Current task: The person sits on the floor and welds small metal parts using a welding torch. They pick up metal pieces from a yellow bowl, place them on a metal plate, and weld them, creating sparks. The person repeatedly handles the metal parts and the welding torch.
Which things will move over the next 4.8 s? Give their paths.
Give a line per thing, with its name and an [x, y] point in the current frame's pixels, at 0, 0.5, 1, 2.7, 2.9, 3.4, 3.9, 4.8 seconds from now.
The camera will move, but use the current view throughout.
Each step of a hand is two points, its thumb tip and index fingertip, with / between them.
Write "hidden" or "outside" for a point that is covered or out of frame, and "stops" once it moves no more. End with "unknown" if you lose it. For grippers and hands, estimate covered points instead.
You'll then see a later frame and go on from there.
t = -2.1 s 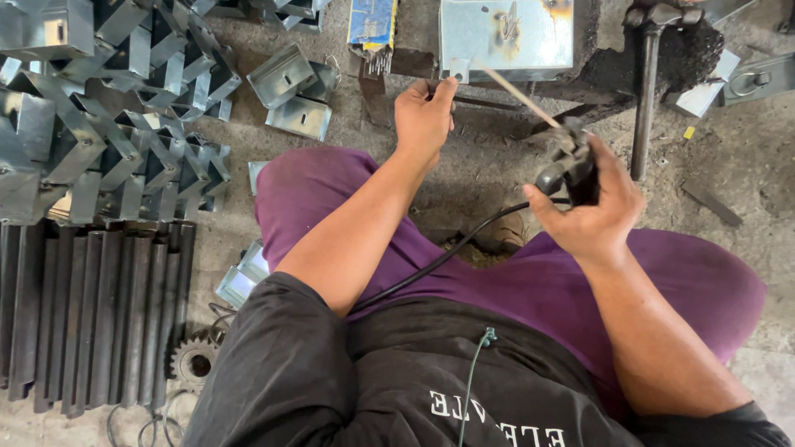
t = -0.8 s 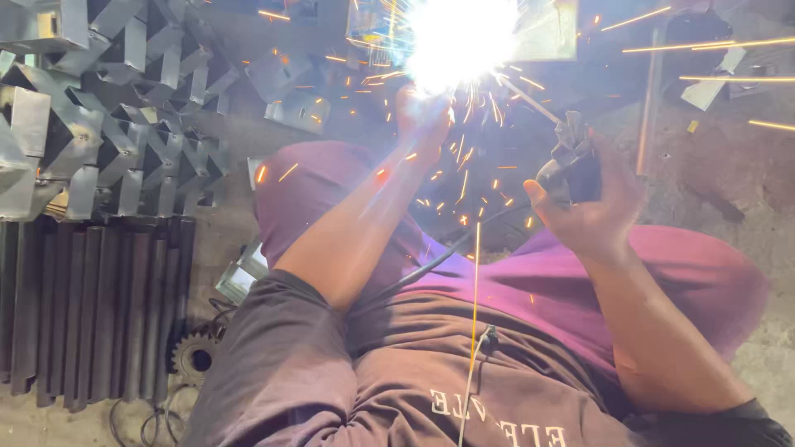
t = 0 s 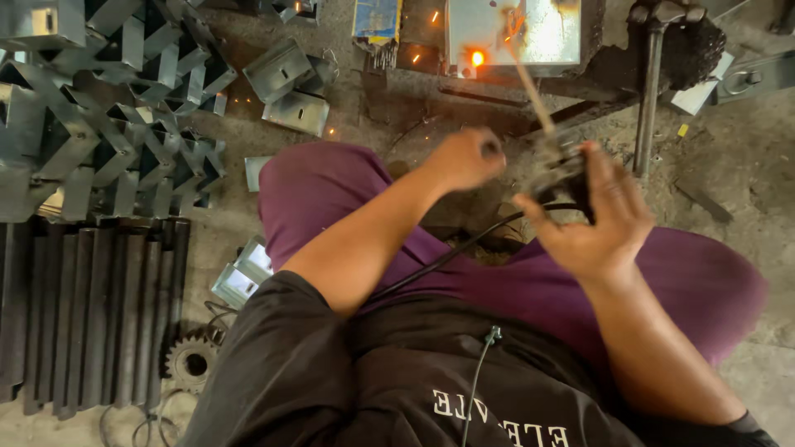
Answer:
black welding electrode holder: [565, 178] [466, 189] [457, 182] hidden [735, 329] [651, 353] [636, 367] [620, 397]
galvanized metal box with weld marks: [514, 31] [514, 31] [514, 31] [514, 31] [514, 31] [540, 87] [653, 208] hidden
left hand: [499, 156]/[496, 146] [519, 195]/[523, 178] [523, 187]/[528, 168] [515, 104]/[508, 94] [486, 79]/[491, 90] [525, 95]/[525, 101] [663, 185]/[633, 170] [533, 127]/[532, 117]
right hand: [518, 194]/[585, 142] [443, 210]/[461, 159] [432, 207]/[440, 151] outside [765, 325]/[750, 318] [660, 347]/[627, 328] [643, 361]/[629, 354] [633, 389]/[625, 393]

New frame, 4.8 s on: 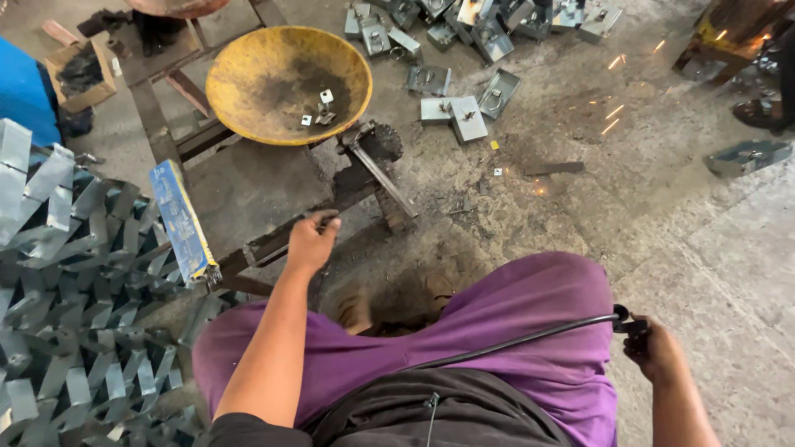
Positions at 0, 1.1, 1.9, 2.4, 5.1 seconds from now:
black welding electrode holder: [631, 327] [658, 250] [433, 169] [477, 194] [506, 296]
left hand: [338, 223]/[337, 215] [421, 275]/[418, 255] [416, 197]/[418, 202] [477, 205]/[466, 200] [507, 303]/[500, 308]
right hand: [635, 311]/[630, 320] [679, 267]/[691, 249] [514, 186]/[513, 185] [531, 124]/[542, 121] unknown

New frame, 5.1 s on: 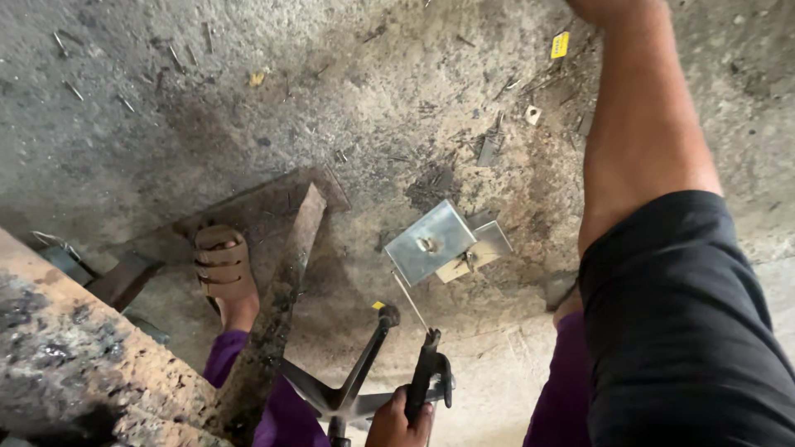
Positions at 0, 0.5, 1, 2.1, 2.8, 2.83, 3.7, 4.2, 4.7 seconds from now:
black welding electrode holder: [426, 372] [423, 380] [404, 387] [398, 371] [363, 417] [357, 417] [295, 374] [287, 376] outside
galvanized metal box with center weld: [475, 252] [475, 252] [475, 252] [475, 252] [470, 298] [465, 296] outside outside outside
galvanized metal box with center weld: [430, 242] [430, 242] [430, 242] [708, 127] hidden hidden outside stops
left hand: [426, 406]/[415, 393] [422, 415]/[413, 398] [400, 419]/[392, 407] [396, 410]/[377, 391] [366, 437]/[341, 414] [360, 440]/[335, 417] [305, 394]/[281, 374] [267, 380]/[277, 373] outside

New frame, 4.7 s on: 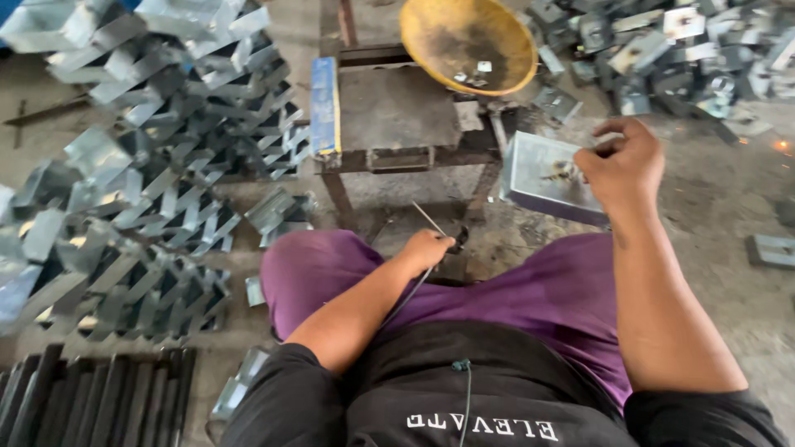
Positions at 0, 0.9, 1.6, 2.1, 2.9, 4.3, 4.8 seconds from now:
black welding electrode holder: [450, 245] [457, 246] [552, 153] [595, 146] [613, 147] [600, 150] [587, 149]
galvanized metal box with center weld: [555, 178] [383, 138] stops
small metal tab with hole: [483, 66] [483, 66] [483, 66] [483, 66] hidden hidden [409, 107]
left hand: [452, 243]/[449, 250] [459, 247]/[457, 248] [529, 205]/[523, 167] [487, 81]/[486, 74] [474, 86]/[489, 71] [481, 74]/[483, 67] [405, 113]/[401, 108]
right hand: [583, 156]/[592, 139] [474, 169]/[478, 168] [585, 157]/[553, 135] [616, 131]/[592, 132] [629, 139]/[612, 134] [613, 138]/[603, 135] [595, 136]/[591, 139]

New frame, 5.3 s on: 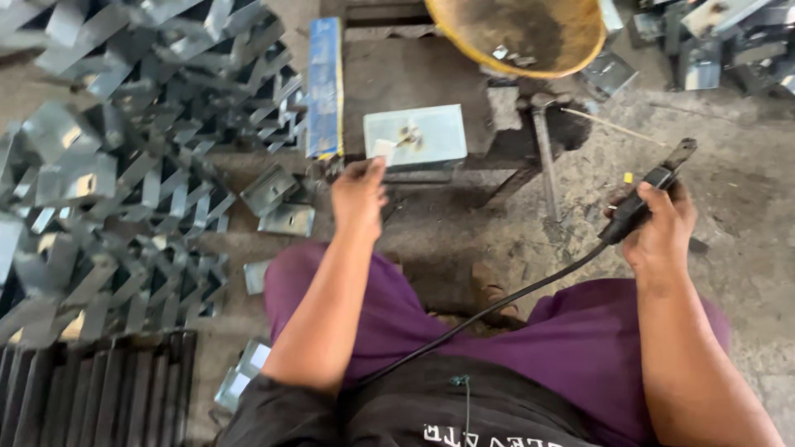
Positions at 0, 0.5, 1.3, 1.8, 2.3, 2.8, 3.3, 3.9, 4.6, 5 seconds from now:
black welding electrode holder: [646, 192] [518, 195] [477, 215] [477, 214] [476, 214] [472, 215] [474, 213] [475, 202] [490, 192] [482, 194]
small metal tab with hole: [384, 150] [398, 163] [402, 158] [401, 159] [402, 160] [402, 159] [403, 159] [403, 154] stops
left hand: [381, 161]/[380, 163] [391, 173]/[395, 181] [395, 168]/[398, 177] [395, 169]/[398, 178] [394, 169]/[398, 177] [396, 168]/[398, 179] [397, 168]/[398, 177] [397, 164]/[399, 175] [394, 161]/[399, 170] [392, 160]/[394, 166]
right hand: [644, 188]/[652, 177] [482, 220]/[519, 192] [453, 234]/[482, 187] [453, 232]/[483, 188] [454, 233]/[485, 187] [452, 236]/[479, 189] [453, 233]/[483, 185] [453, 222]/[484, 178] [459, 209]/[488, 175] [458, 212]/[490, 173]

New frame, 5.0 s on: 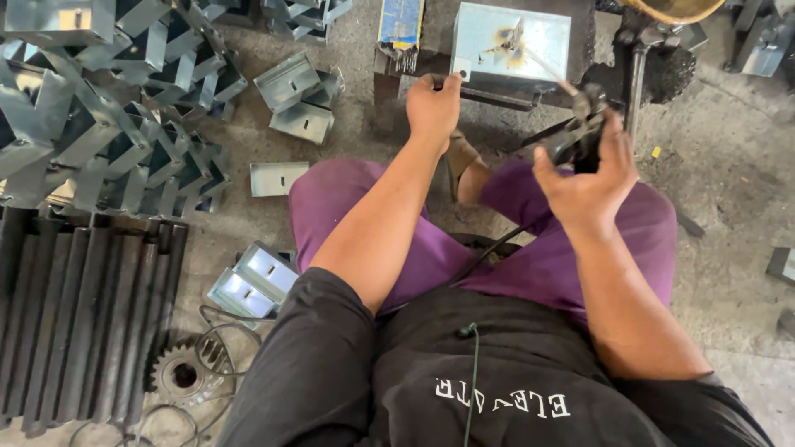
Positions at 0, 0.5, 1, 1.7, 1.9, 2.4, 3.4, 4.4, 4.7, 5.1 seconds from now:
black welding electrode holder: [580, 132] [575, 134] [567, 150] [560, 154] [560, 153] [561, 149] [563, 145] [471, 151] [468, 144] [467, 142]
small metal tab with hole: [462, 68] [438, 44] [475, 67] [484, 71] [485, 71] hidden hidden [486, 69] [486, 69] hidden
left hand: [456, 74]/[454, 83] [438, 53]/[440, 58] [459, 79]/[455, 89] [464, 82]/[464, 93] [465, 82]/[465, 94] [460, 85]/[461, 89] [461, 80]/[461, 92] [515, 146]/[512, 150] [517, 137]/[517, 141] [510, 140]/[512, 143]
right hand: [541, 147]/[602, 110] [532, 150]/[580, 112] [532, 163]/[588, 121] [527, 168]/[576, 127] [528, 168]/[574, 126] [528, 167]/[573, 125] [527, 161]/[573, 121] [460, 171]/[485, 121] [457, 163]/[475, 118] [459, 158]/[462, 126]

